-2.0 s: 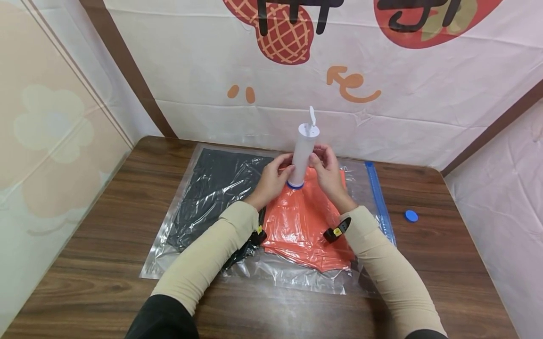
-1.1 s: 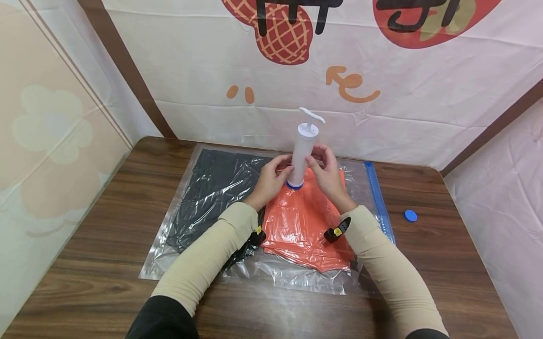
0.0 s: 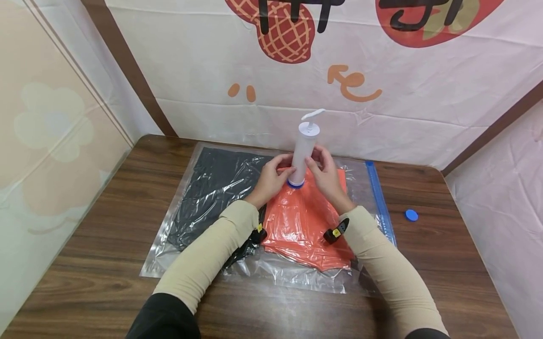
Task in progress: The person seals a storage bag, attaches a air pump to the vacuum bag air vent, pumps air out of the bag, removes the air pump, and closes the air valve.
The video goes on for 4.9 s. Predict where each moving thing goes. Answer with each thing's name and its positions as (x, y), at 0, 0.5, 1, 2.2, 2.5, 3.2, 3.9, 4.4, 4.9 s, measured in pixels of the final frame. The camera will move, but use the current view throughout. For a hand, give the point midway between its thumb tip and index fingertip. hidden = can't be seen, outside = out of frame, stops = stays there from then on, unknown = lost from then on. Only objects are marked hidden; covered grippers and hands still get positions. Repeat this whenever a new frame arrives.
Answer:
white hand air pump: (304, 151) (303, 151) (304, 151) (304, 151) (303, 150) (305, 150) (309, 149) (312, 146) (342, 145)
left hand: (284, 162) (286, 162) (285, 163) (288, 163) (287, 162) (288, 164) (291, 164) (291, 159) (256, 168)
right hand: (297, 151) (293, 152) (295, 152) (293, 151) (293, 149) (292, 149) (293, 146) (300, 140) (331, 138)

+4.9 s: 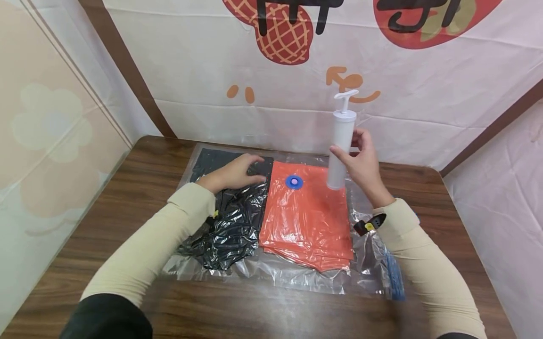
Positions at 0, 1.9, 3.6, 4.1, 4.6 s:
white hand air pump: (340, 146) hidden (444, 224) (444, 227) (444, 220)

